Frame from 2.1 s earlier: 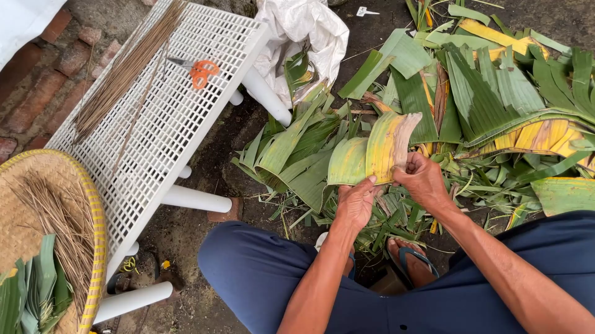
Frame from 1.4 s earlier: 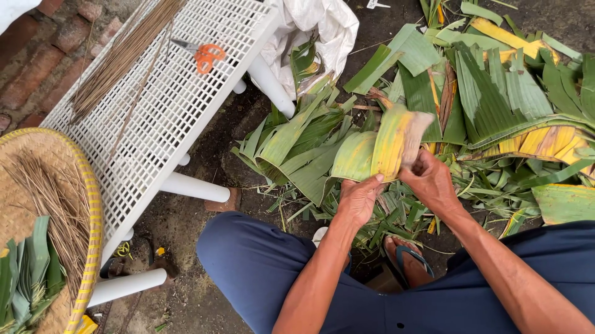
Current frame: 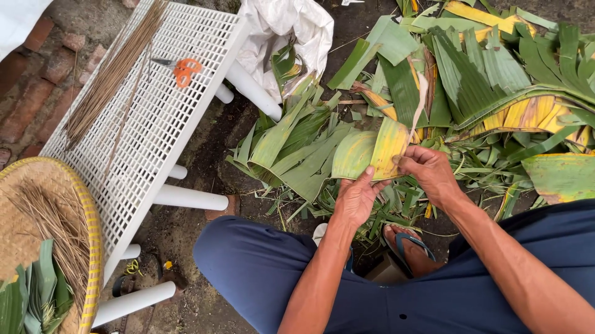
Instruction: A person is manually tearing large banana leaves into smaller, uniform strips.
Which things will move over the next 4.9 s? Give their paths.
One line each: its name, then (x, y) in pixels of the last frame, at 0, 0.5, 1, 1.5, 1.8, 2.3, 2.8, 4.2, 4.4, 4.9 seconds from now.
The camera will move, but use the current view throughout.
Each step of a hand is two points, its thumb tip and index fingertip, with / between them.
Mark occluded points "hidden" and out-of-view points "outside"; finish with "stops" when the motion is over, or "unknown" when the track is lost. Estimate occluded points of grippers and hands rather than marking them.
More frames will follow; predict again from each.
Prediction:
yellow-green banana leaf piece: (370, 153) (369, 155) (368, 156) (367, 156) (367, 156) (367, 151) (369, 161) (361, 158) (360, 159) (364, 156)
right hand: (394, 162)/(394, 159) (395, 167)/(396, 169) (390, 165)/(392, 168) (389, 165)/(393, 169) (388, 165)/(391, 168) (388, 165)/(389, 167) (501, 93)/(501, 89) (392, 165)/(391, 162) (391, 164)/(391, 162) (386, 159)/(390, 163)

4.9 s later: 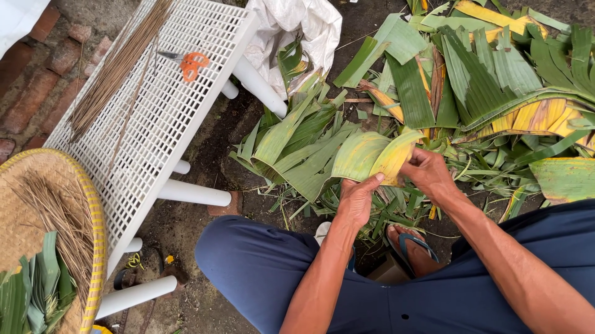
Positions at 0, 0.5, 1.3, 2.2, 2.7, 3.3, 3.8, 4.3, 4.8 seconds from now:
yellow-green banana leaf piece: (371, 157) (360, 158) (365, 161) (365, 168) (369, 165) (373, 162) (371, 168) (364, 160) (371, 157)
bunch of narrow banana leaf strips: hidden hidden hidden (402, 152) (417, 154) (419, 148) (424, 153) (452, 144) (418, 158)
left hand: (385, 178)/(370, 159) (373, 174)/(369, 167) (345, 165)/(379, 161) (363, 173)/(369, 179) (366, 170)/(372, 184) (373, 173)/(392, 181) (363, 174)/(371, 185) (366, 177)/(370, 178) (381, 178)/(383, 176)
right hand: (393, 160)/(397, 164) (471, 129)/(473, 134) (392, 160)/(394, 160) (393, 160)/(398, 164) (406, 153)/(413, 147) (390, 168)/(399, 171) (394, 166)/(405, 173) (443, 147)/(438, 140) (399, 159)/(401, 175)

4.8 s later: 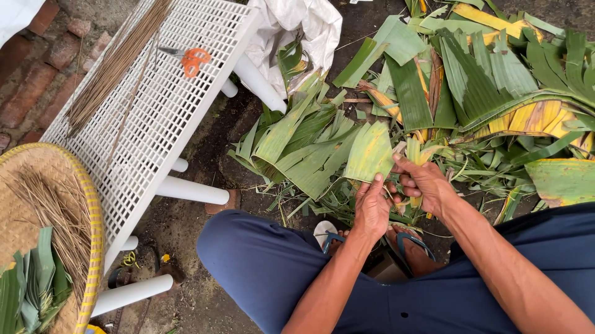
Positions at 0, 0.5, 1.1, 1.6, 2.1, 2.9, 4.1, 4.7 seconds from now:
yellow-green banana leaf piece: (369, 154) (376, 156) (382, 152) (383, 152) (382, 150) (360, 157) (361, 160) (376, 160)
bunch of narrow banana leaf strips: (416, 155) (422, 147) (430, 146) (430, 146) (426, 144) (404, 147) (425, 153) (414, 152)
left hand: (379, 175)/(382, 173) (388, 176)/(388, 168) (373, 169)/(374, 158) (376, 171)/(374, 160) (377, 172)/(376, 160) (352, 166)/(359, 161) (353, 168)/(360, 171) (373, 174)/(375, 169)
right hand: (397, 156)/(399, 172) (393, 162)/(402, 169) (405, 162)/(416, 168) (404, 164)/(414, 166) (405, 161)/(411, 163) (391, 165)/(393, 172) (413, 158)/(404, 158) (386, 171)/(396, 175)

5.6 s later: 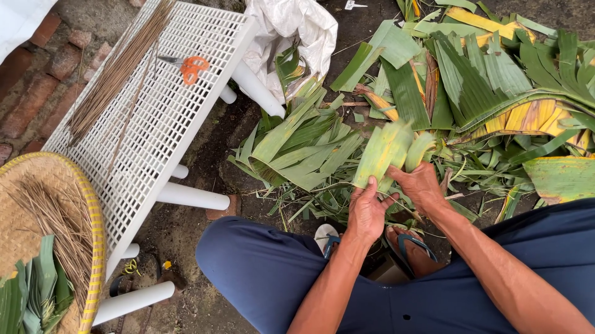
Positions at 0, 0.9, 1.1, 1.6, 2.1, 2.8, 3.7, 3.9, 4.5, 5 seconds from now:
yellow-green banana leaf piece: (381, 156) (366, 163) (366, 157) (368, 166) (379, 161) (380, 164) (384, 164) (367, 168) (374, 168) (376, 172)
bunch of narrow banana leaf strips: (418, 151) (414, 150) (425, 145) (423, 152) (412, 153) (411, 153) (421, 148) (513, 132) (412, 156) (446, 154)
left hand: (373, 175)/(374, 170) (359, 176)/(369, 174) (363, 167)/(377, 164) (367, 176)/(378, 173) (379, 179)/(385, 179) (372, 178)/(378, 175) (378, 180)/(385, 176) (358, 177)/(367, 170) (363, 178)/(368, 178) (369, 181)/(380, 178)
right hand: (384, 164)/(392, 168) (385, 163)/(396, 169) (393, 155)/(405, 160) (413, 162)/(409, 159) (391, 172)/(396, 173) (392, 174)/(397, 172) (398, 165)/(403, 160) (550, 105)/(541, 107) (385, 166)/(393, 169) (444, 143)/(444, 146)

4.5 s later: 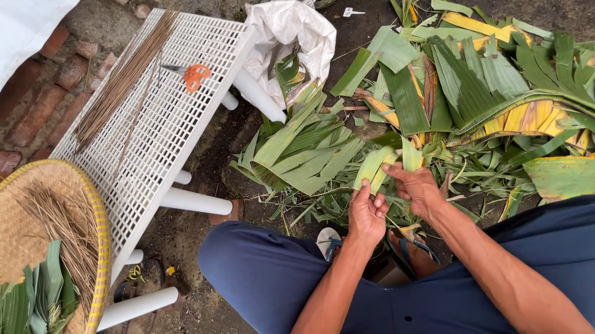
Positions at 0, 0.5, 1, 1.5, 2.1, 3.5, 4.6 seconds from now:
yellow-green banana leaf piece: (373, 169) (376, 174) (371, 171) (374, 173) (387, 166) (391, 172) (364, 170)
bunch of narrow banana leaf strips: (411, 157) (444, 154) (410, 165) (410, 155) (411, 149) (418, 149) (400, 159)
left hand: (363, 179)/(367, 180) (369, 182)/(380, 179) (360, 183)/(374, 178) (359, 183)/(377, 180) (360, 176)/(385, 184) (393, 181)/(390, 181) (359, 173)/(358, 174)
right hand: (384, 167)/(392, 170) (441, 144)/(442, 146) (396, 176)/(398, 176) (398, 183)/(393, 175) (390, 175)/(394, 175) (393, 166)/(400, 166) (380, 178)/(388, 180)

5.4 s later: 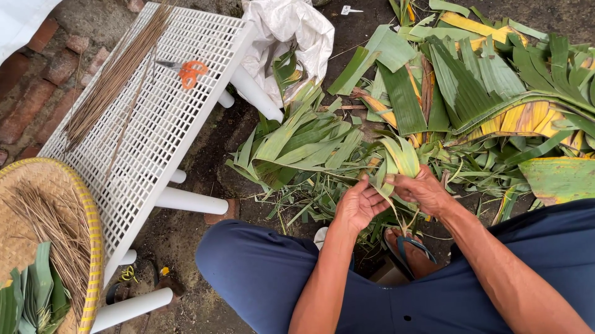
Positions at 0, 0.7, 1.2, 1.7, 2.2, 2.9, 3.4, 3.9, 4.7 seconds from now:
yellow-green banana leaf piece: (378, 178) (340, 156) (359, 161) (359, 160) (352, 161) (361, 156) (358, 155) (375, 176) (374, 171)
bunch of narrow banana leaf strips: (403, 159) (449, 133) (410, 150) (440, 139) (416, 154) (413, 154) (389, 164) (397, 157) (399, 156)
left hand: (364, 175)/(374, 182) (337, 172)/(338, 168) (345, 176)/(350, 172) (339, 177)/(346, 177) (341, 175)/(347, 176) (354, 177)/(356, 178) (354, 175)/(356, 179) (364, 174)/(374, 185) (365, 176)/(371, 180)
right hand: (388, 181)/(394, 176) (415, 153)/(423, 150) (379, 178)/(385, 176) (415, 150)/(419, 145) (401, 155)/(402, 164) (399, 161)/(396, 167) (372, 185)/(372, 181) (384, 192)/(389, 198) (386, 191)/(391, 193)

